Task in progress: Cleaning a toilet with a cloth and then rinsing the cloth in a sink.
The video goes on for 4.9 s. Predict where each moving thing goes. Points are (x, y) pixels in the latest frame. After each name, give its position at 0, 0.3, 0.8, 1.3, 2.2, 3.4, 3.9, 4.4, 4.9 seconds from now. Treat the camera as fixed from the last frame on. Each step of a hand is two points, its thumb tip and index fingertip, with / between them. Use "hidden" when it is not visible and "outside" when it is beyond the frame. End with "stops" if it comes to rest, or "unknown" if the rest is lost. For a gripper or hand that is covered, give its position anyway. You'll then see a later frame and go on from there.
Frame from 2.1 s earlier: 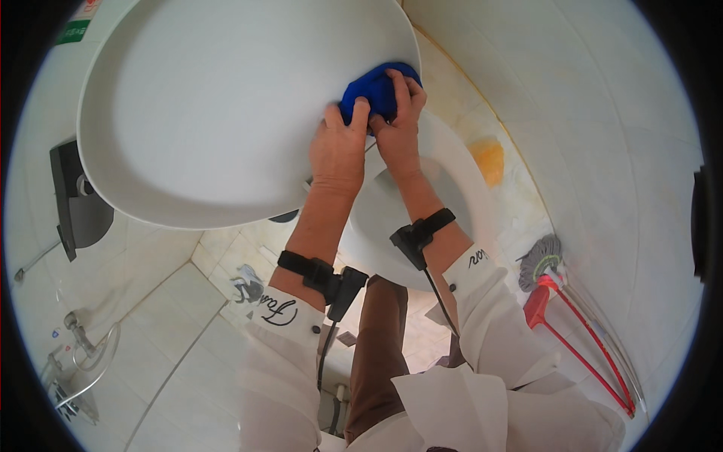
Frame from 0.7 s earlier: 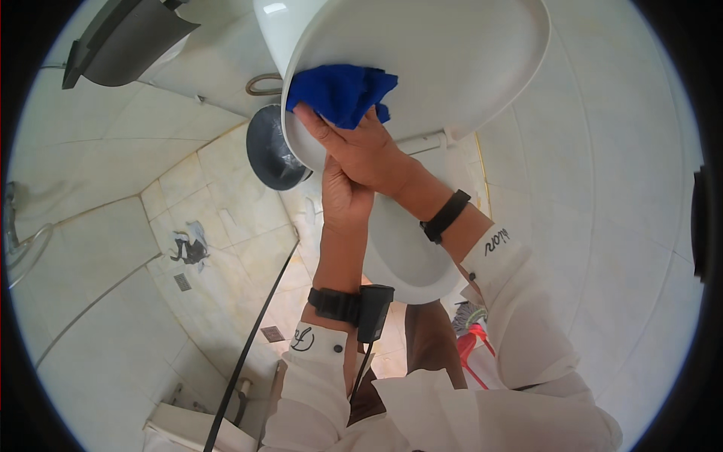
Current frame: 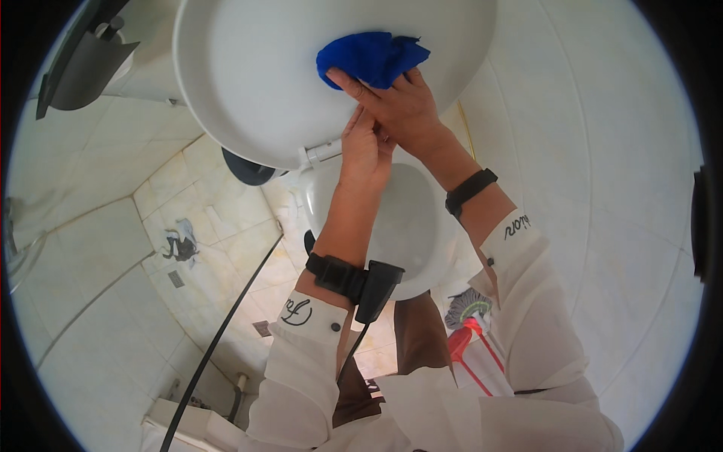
blue cloth: (371, 58) (421, 50) (449, 58) (379, 70) (299, 120) (407, 109) (342, 133) (321, 132) (384, 116)
left hand: (372, 103)/(381, 91) (406, 94)/(417, 82) (427, 87)/(443, 80) (374, 111)/(386, 102) (305, 145)/(314, 131) (397, 131)/(370, 117) (338, 151)/(313, 140) (319, 170)/(296, 158) (368, 146)/(360, 121)
right hand: (363, 99)/(328, 75) (408, 83)/(385, 62) (439, 94)/(424, 56) (376, 111)/(348, 84) (300, 150)/(276, 140) (417, 125)/(425, 97) (338, 157)/(343, 130) (326, 155)/(318, 144) (388, 136)/(384, 113)

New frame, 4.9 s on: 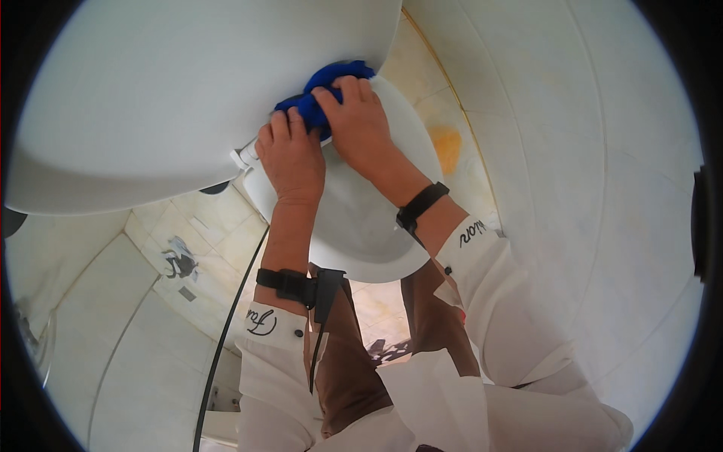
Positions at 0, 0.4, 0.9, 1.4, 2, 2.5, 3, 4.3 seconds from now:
blue cloth: (320, 96) (376, 95) (405, 139) (420, 178) (424, 236) (321, 231) (265, 190) (416, 232)
left hand: (312, 132)/(296, 109) (376, 117)/(370, 95) (396, 155)/(399, 136) (416, 202)/(422, 189) (412, 257)/(414, 247) (332, 251)/(314, 241) (290, 218)/(280, 210) (449, 240)/(445, 229)
right hand: (330, 116)/(318, 94) (396, 109)/(389, 80) (414, 160)/(413, 129) (421, 210)/(430, 185) (411, 245)/(433, 227) (339, 239)/(316, 215) (282, 214)/(264, 206) (445, 255)/(430, 257)

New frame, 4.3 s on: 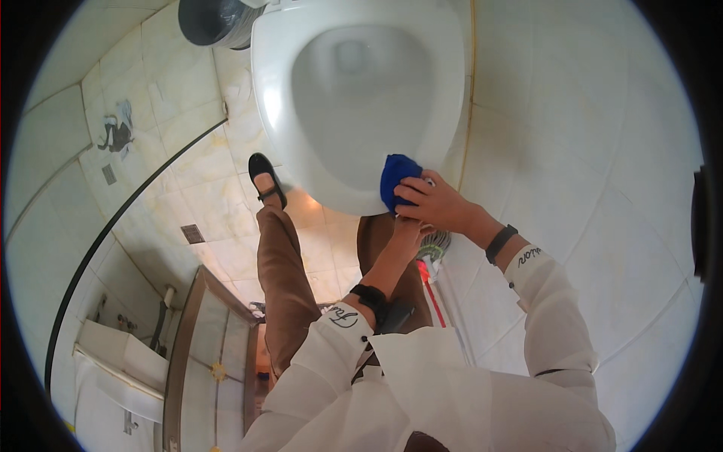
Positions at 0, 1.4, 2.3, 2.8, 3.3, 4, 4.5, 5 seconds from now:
blue cloth: (399, 181) (456, 156) (492, 160) (488, 155) (480, 130) (483, 136) (468, 98) (466, 94)
white toilet seat ring: (275, 107) (268, 104) (304, 4) outside outside stops
left hand: (425, 207)/(423, 195) (372, 214)/(373, 172) (418, 188)/(486, 84) unknown
right hand: (418, 219)/(404, 213) (479, 151)/(460, 139) (508, 178)/(501, 160) (500, 163)/(497, 148) (483, 138)/(500, 123) (496, 143)/(506, 133) (484, 78)/(496, 67) (484, 81)/(490, 65)

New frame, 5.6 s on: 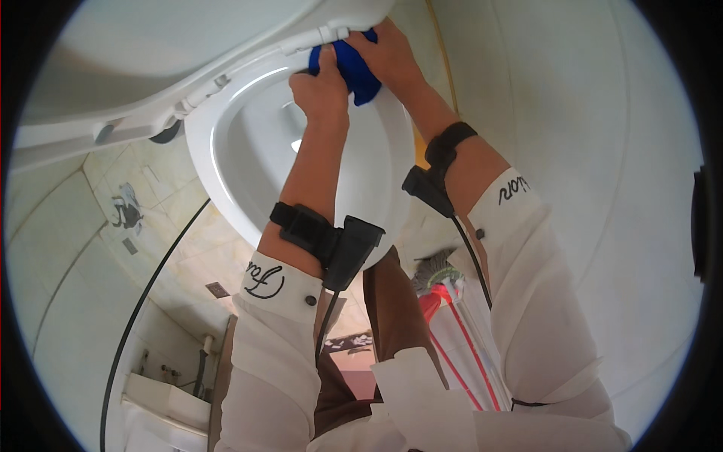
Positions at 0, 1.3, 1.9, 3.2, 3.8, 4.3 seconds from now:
blue cloth: (350, 67) (390, 224) (392, 136) (314, 252) (233, 186) (268, 227)
left hand: (334, 48)/(323, 69) (378, 235)/(370, 215) (388, 192)/(384, 197) (299, 271)/(299, 261) (221, 208)/(215, 184) (260, 237)/(248, 219)
right hand: (342, 34)/(355, 20) (390, 230)/(403, 217) (387, 170)/(393, 140) (321, 272)/(318, 244) (239, 209)/(257, 171) (266, 244)/(278, 216)

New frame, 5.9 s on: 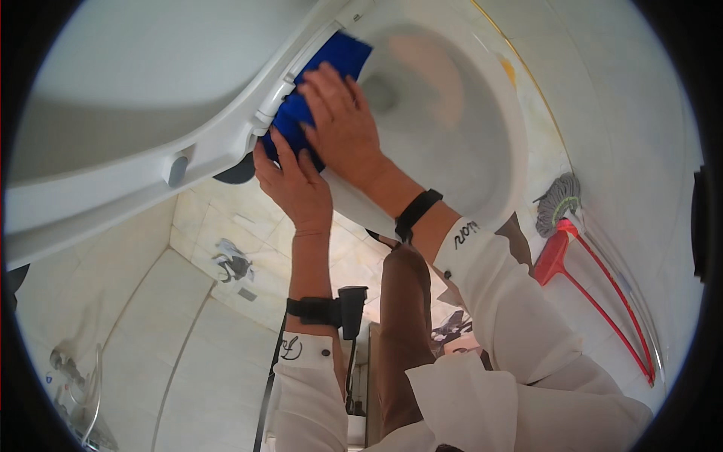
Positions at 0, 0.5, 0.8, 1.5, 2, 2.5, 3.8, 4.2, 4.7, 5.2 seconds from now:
blue cloth: (314, 94) (319, 80) (302, 106) (307, 100) (301, 149) (382, 201) (297, 138) (346, 187) (426, 225) (485, 212)
left hand: (299, 153)/(269, 133) (313, 147)/(276, 125) (283, 149)/(281, 132) (302, 145)/(248, 140) (308, 187)/(296, 165) (390, 244)/(394, 230) (267, 178)/(283, 164) (333, 224)/(351, 213) (418, 247)/(433, 242) (484, 229)/(501, 229)
right hand: (306, 127)/(303, 91) (306, 95)/(322, 51) (295, 131)/(307, 90) (312, 74)/(352, 54) (296, 167)/(327, 119) (385, 230)/(374, 198) (299, 181)/(272, 153) (350, 234)/(337, 219) (440, 257)/(429, 251) (507, 238)/(494, 235)

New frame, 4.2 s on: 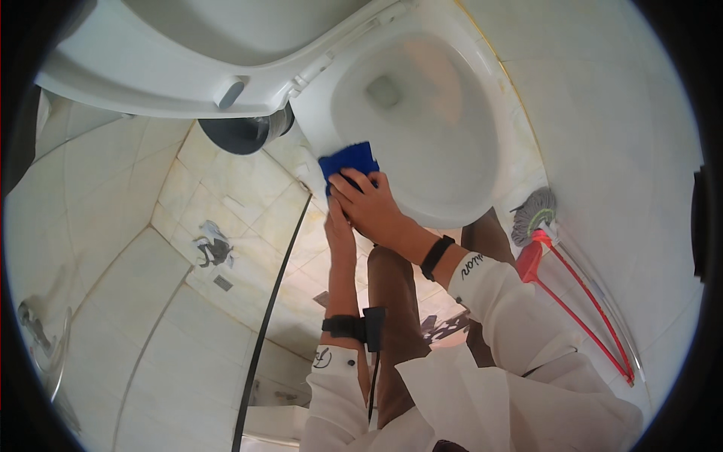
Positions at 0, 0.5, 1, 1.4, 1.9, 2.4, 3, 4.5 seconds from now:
blue cloth: (348, 165) (414, 210) (468, 204) (484, 122) (468, 35) hidden hidden (546, 248)
white toilet seat ring: (152, 70) (152, 70) (152, 70) (152, 70) (152, 70) (227, 73) (406, 43) hidden
white toilet lid: (232, 20) (232, 20) (232, 20) (232, 20) (232, 20) outside outside (416, 133)
left hand: (330, 199)/(345, 194) (405, 231)/(417, 231) (466, 219)/(481, 224) (493, 164)/(502, 169) unknown
right hand: (346, 209)/(336, 193) (425, 242)/(416, 234) (487, 229)/(476, 224) (500, 144)/(488, 140) (478, 32)/(472, 16) unknown

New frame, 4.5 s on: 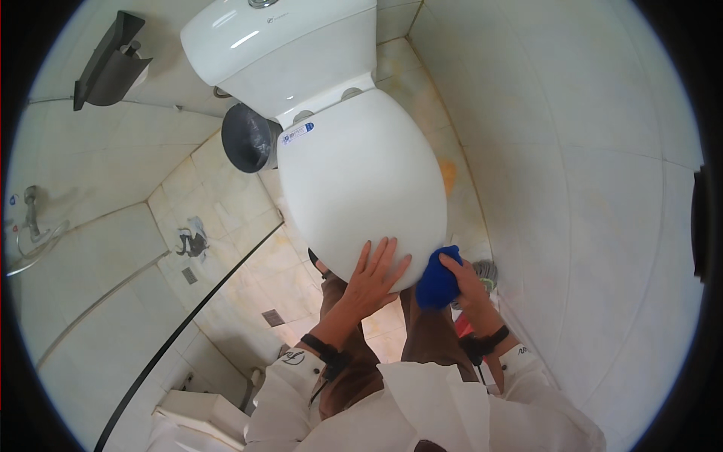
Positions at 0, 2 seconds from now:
blue cloth: (438, 279) (354, 87)
left hand: (398, 293)/(410, 258) (344, 95)/(344, 96)
right hand: (443, 255)/(436, 256) (357, 94)/(363, 87)

